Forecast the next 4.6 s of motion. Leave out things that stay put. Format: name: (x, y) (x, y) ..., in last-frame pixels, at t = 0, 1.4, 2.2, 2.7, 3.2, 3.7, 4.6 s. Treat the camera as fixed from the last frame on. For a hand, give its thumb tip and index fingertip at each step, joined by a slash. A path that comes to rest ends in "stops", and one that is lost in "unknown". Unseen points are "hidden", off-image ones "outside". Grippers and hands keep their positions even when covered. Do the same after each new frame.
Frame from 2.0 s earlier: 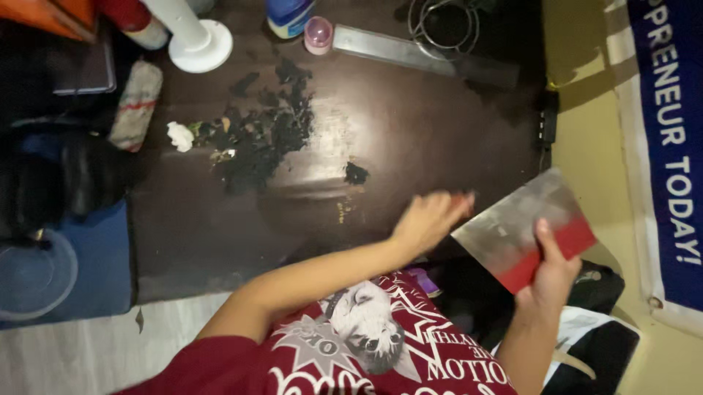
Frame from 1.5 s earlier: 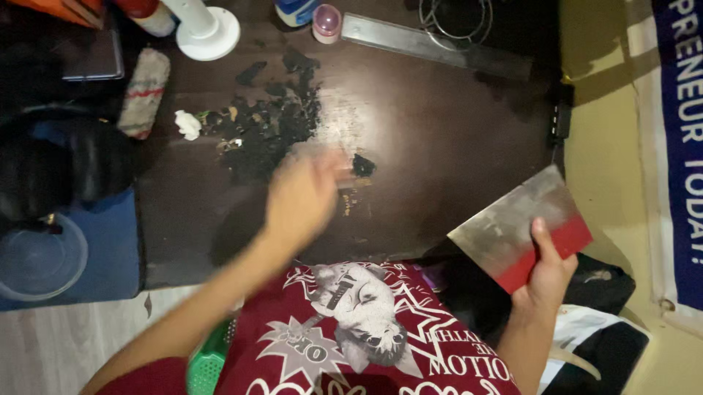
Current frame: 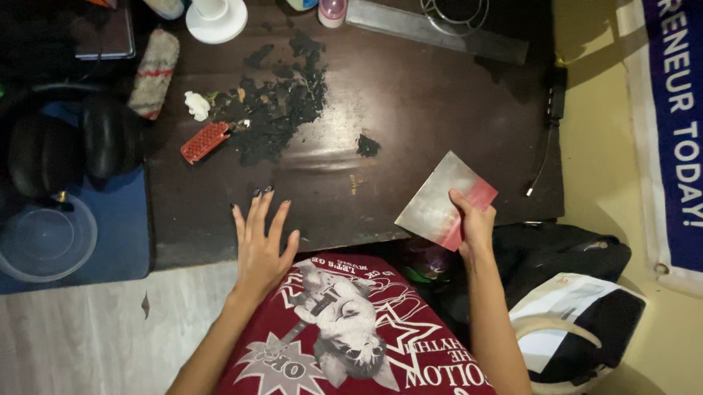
metal scraper with red grip: (446, 202) (448, 212) (448, 210) (410, 218) (410, 209) (411, 209) (371, 106)
left hand: (295, 233)/(285, 202) (222, 206)/(203, 187) (221, 207)/(203, 186) (328, 232)/(327, 208) (385, 258)/(394, 224) (310, 221)/(326, 194) (339, 132)/(323, 129)
right hand: (452, 193)/(459, 187) (455, 204)/(460, 198) (457, 204)/(461, 198) (411, 205)/(413, 199) (404, 195)/(409, 194) (403, 196)/(409, 196) (405, 118)/(419, 75)

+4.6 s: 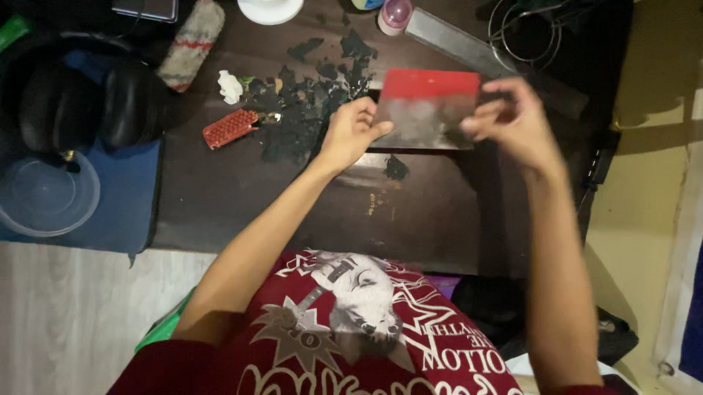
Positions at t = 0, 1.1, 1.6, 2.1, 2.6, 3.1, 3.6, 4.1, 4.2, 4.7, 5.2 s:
metal scraper with red grip: (427, 110) (410, 115) (409, 116) (411, 116) (413, 115) (415, 118) (417, 117) (414, 114) (414, 115) (408, 117) (408, 120)
left hand: (389, 128)/(374, 123) (383, 133)/(361, 117) (378, 136)/(359, 116) (380, 136)/(361, 118) (381, 135)/(363, 120) (383, 135)/(366, 115) (382, 134)/(366, 110) (379, 132)/(364, 104) (379, 133)/(364, 103) (376, 137)/(360, 120) (374, 140)/(358, 122)
right hand: (460, 127)/(481, 90) (401, 142)/(452, 99) (399, 144)/(450, 99) (401, 142)/(451, 98) (402, 146)/(451, 102) (403, 143)/(455, 103) (403, 141)/(456, 102) (402, 143)/(454, 103) (402, 141)/(455, 102) (400, 148)/(448, 102) (398, 148)/(447, 100)

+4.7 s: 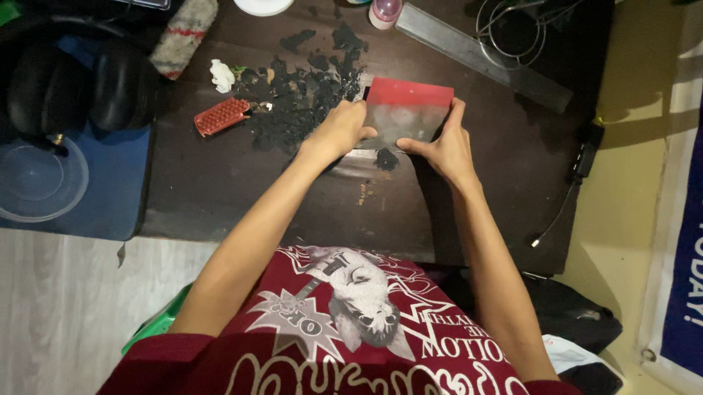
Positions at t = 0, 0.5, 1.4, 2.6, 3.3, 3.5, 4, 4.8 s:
left hand: (375, 133)/(359, 116) (373, 136)/(357, 118) (372, 131)/(364, 112) (373, 128)/(369, 105) (371, 127)/(364, 110) (367, 132)/(362, 116) (368, 131)/(362, 111) (367, 138)/(354, 119)
right hand: (398, 144)/(446, 100) (397, 143)/(445, 98) (401, 143)/(452, 90) (403, 143)/(464, 98) (399, 144)/(459, 97) (397, 147)/(457, 98) (399, 144)/(460, 93) (397, 148)/(451, 90)

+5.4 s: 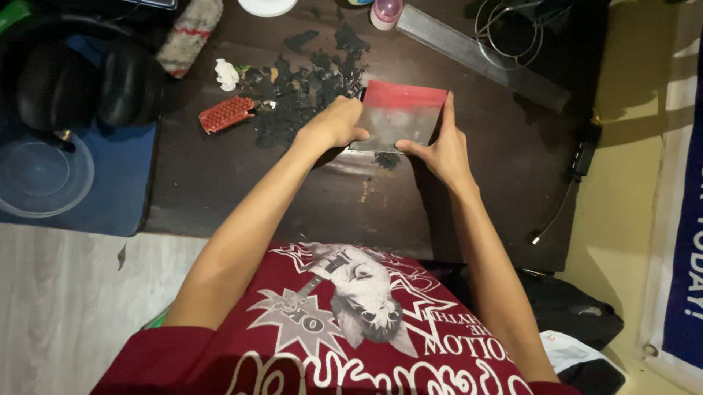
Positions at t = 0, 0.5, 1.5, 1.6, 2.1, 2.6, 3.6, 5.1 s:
metal scraper with red grip: (402, 116) (401, 115) (399, 117) (398, 117) (396, 120) (450, 175) (428, 192) (423, 196)
left hand: (365, 137)/(351, 120) (364, 136)/(352, 123) (361, 138)/(348, 125) (361, 139)/(347, 126) (361, 142)/(353, 131) (417, 146)/(422, 128) (392, 210)/(370, 201) (391, 248)/(404, 189)
right hand: (396, 147)/(454, 91) (397, 145)/(453, 87) (395, 146)/(450, 86) (396, 148)/(450, 88) (399, 150)/(452, 89) (490, 205)/(486, 194) (430, 179)/(434, 173) (416, 188)/(421, 184)

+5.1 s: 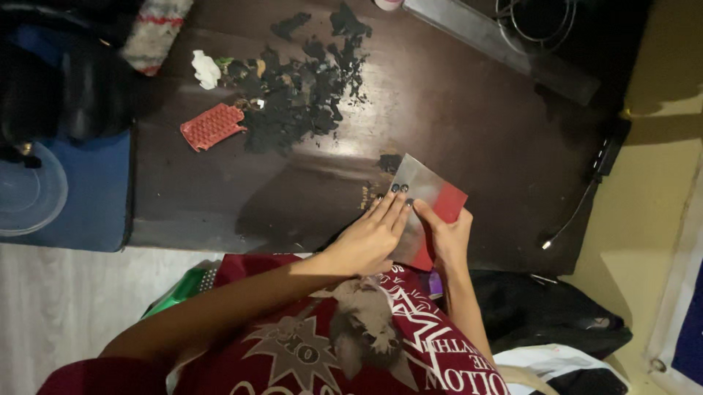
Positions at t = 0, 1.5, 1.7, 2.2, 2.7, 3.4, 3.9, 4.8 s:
metal scraper with red grip: (423, 211) (444, 199) (460, 216) (488, 232) (504, 239) (489, 238) (490, 239) (499, 222)
small red brush: (212, 126) (212, 126) (216, 116) (375, 181) (417, 176) (305, 150) (342, 139) (373, 106)
left hand: (387, 264)/(403, 204) (234, 157)/(204, 117) (220, 139)/(201, 101) (380, 188)/(369, 183) (421, 180)/(426, 179) (304, 172)/(300, 153) (351, 158)/(348, 143) (380, 119)/(375, 109)
right hand: (416, 202)/(422, 197) (459, 190)/(469, 184) (474, 209)/(488, 197) (506, 227)/(525, 217) (522, 235)/(538, 226) (505, 233)/(522, 224) (510, 238)/(524, 225) (519, 220)/(528, 212)

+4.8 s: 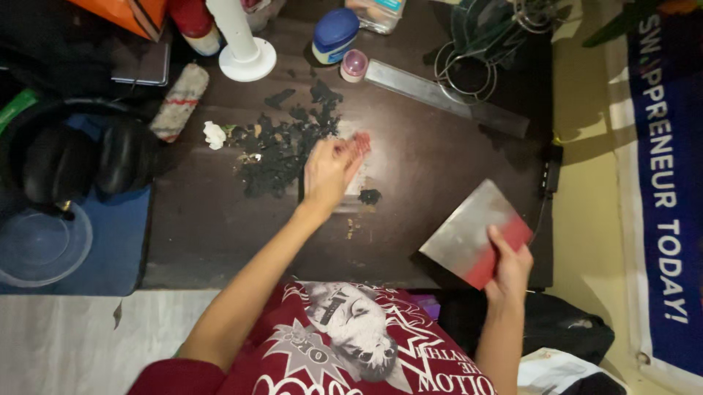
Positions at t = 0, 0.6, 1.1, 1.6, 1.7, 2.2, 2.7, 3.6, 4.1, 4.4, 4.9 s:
metal scraper with red grip: (477, 234) (495, 248) (424, 235) (423, 230) (421, 230) (437, 228) (350, 157) (347, 166) (348, 166) (350, 169) (352, 176)
small red brush: (355, 146) (341, 97) (206, 110) (190, 117) stops
left hand: (361, 155)/(356, 148) (345, 108)/(346, 96) (224, 136)/(192, 109) (396, 277)/(401, 226) (397, 280)/(399, 226) (384, 217)/(379, 185) (324, 178)/(316, 181) (339, 184)/(318, 182) (340, 188)/(318, 186) (342, 190)/(320, 187) (343, 194)/(323, 187)
right hand: (492, 229)/(499, 222) (517, 243)/(523, 230) (419, 217)/(423, 202) (416, 208)/(421, 195) (414, 208)/(421, 196) (427, 207)/(437, 195) (395, 168)/(404, 144) (366, 181)/(391, 155) (367, 182)/(378, 150) (370, 187)/(386, 157) (373, 190)/(387, 160)

